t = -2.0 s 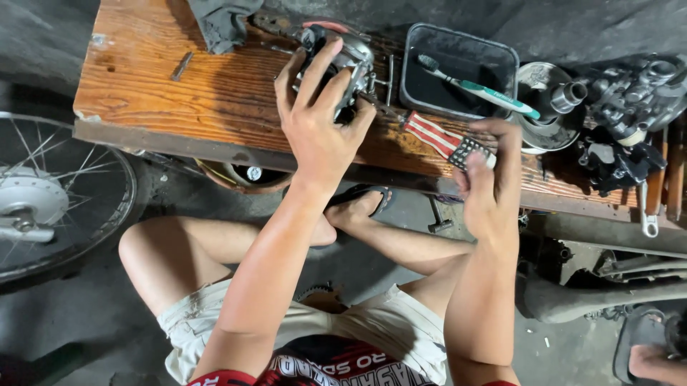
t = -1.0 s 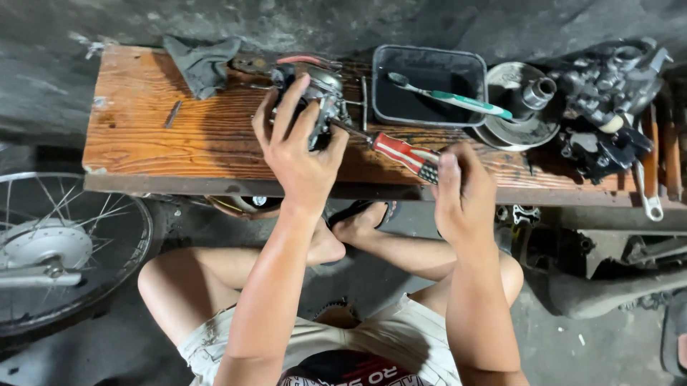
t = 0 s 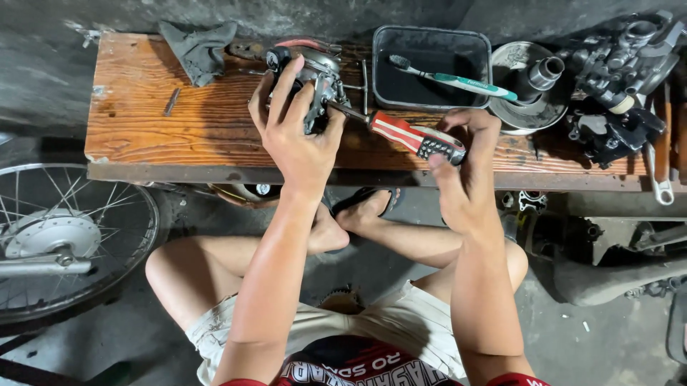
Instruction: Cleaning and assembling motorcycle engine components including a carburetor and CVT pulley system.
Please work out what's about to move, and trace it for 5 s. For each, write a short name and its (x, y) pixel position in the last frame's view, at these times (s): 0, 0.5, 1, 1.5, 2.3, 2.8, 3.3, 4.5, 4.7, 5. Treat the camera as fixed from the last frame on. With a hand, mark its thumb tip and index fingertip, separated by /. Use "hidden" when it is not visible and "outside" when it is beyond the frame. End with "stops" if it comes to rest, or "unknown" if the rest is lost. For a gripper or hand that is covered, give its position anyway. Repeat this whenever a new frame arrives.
right hand: (437, 162)/(451, 119) (444, 132)/(440, 135) (436, 147)/(441, 137) (433, 163)/(440, 128) (426, 161)/(446, 129) (428, 159)/(445, 122) (441, 139)/(436, 144) (442, 135)/(430, 158) (436, 147)/(443, 138) (438, 140)/(435, 150)

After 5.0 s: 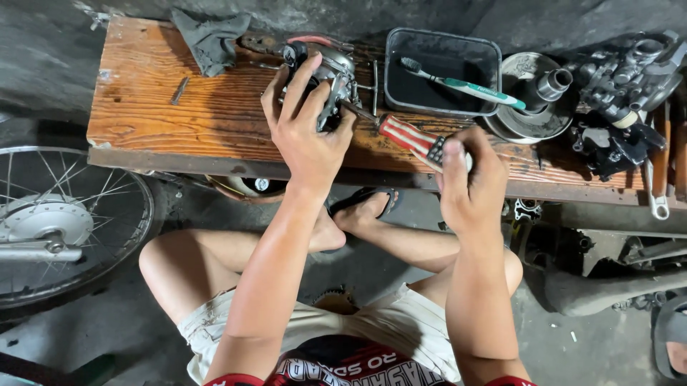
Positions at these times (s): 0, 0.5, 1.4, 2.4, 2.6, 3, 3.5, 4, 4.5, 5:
flag-pattern screwdriver: (409, 137) (412, 135) (424, 132) (426, 128) (419, 126) (422, 132) (419, 134) (422, 134) (429, 127) (427, 121)
right hand: (450, 143)/(446, 154) (442, 152)/(446, 139) (473, 139)/(463, 137) (463, 142)/(470, 130) (455, 144)/(455, 127) (458, 141)/(455, 138) (447, 154)/(461, 134) (457, 138)/(462, 124) (459, 153)/(479, 99) (462, 139)/(471, 121)

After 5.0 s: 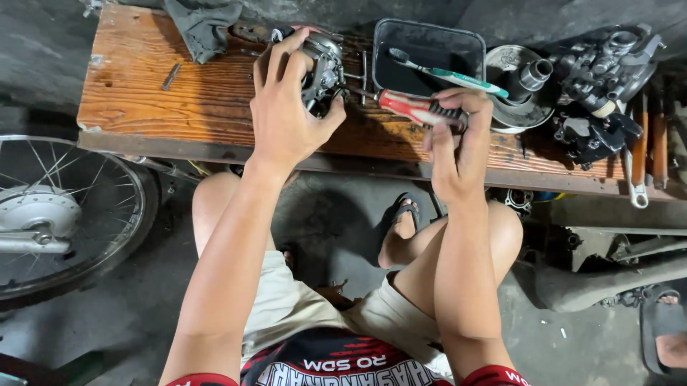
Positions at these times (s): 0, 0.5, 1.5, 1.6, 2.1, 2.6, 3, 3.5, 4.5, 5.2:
flag-pattern screwdriver: (408, 106) (404, 110) (404, 116) stops
right hand: (442, 124)/(449, 106) (440, 128)/(436, 107) (447, 114)/(433, 131) (440, 135)/(449, 107) (443, 115)/(436, 128) (440, 131)/(443, 114) (447, 119)/(436, 134) (429, 140)/(436, 111) (444, 131)/(438, 117) (430, 143)/(437, 118)

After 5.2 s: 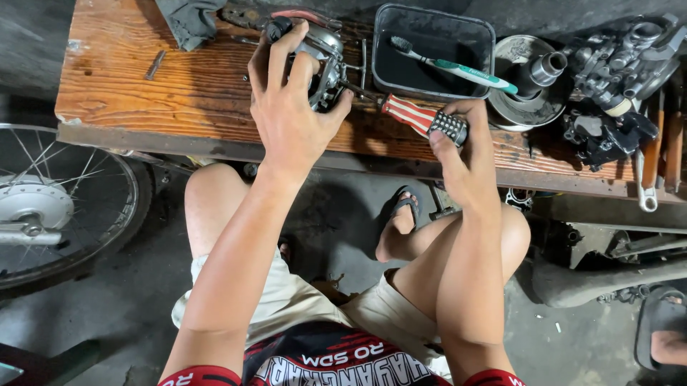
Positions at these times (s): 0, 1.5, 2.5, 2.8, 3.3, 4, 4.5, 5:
right hand: (438, 140)/(446, 114) (448, 119)/(441, 120) (450, 116)/(443, 127) (442, 127)/(445, 116) (451, 105)/(441, 119) (441, 115)/(433, 114) (438, 121)/(433, 120) (442, 116)/(431, 127)

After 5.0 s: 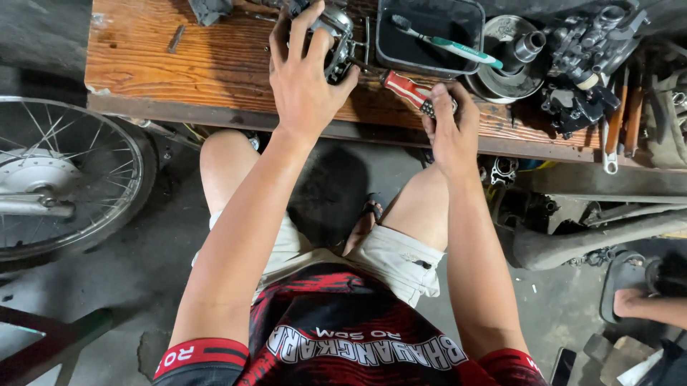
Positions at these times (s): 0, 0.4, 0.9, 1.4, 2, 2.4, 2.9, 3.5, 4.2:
right hand: (441, 88)/(431, 99) (433, 99)/(435, 95) (430, 103)/(437, 89) (438, 93)/(436, 98) (446, 94)/(444, 85) (434, 99)/(442, 86) (445, 88)/(435, 94) (443, 86)/(436, 92) (436, 90)/(435, 92)

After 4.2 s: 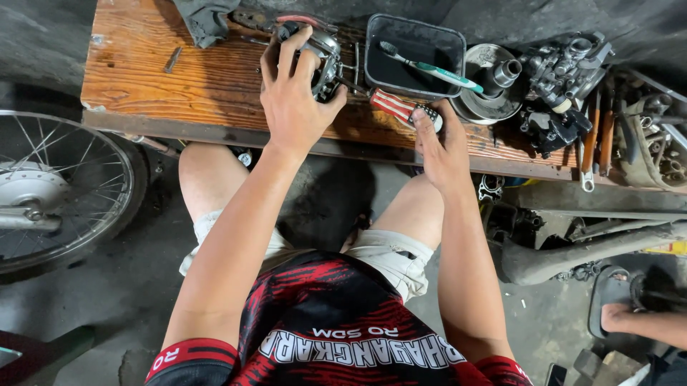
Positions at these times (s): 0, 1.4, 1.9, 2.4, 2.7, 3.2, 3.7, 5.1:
silver carburetor: (312, 62) (299, 58) stops
grey rag: (205, 18) (205, 18) (199, 13) (164, 17) (238, 61) (364, 112) (344, 74) (336, 82)
left hand: (338, 83)/(319, 66) (326, 68)/(282, 28) (218, 12)/outside outside (261, 56)/(215, 66) (366, 124)/(355, 94) (317, 90)/(285, 12) (321, 83)/(289, 20)
right hand: (419, 112)/(419, 114) (413, 134)/(427, 106) (412, 127)/(426, 106) (415, 125)/(427, 107) (421, 119)/(431, 104) (367, 71)/(359, 70) (345, 48)/(341, 30) (302, 65)/(294, 50)

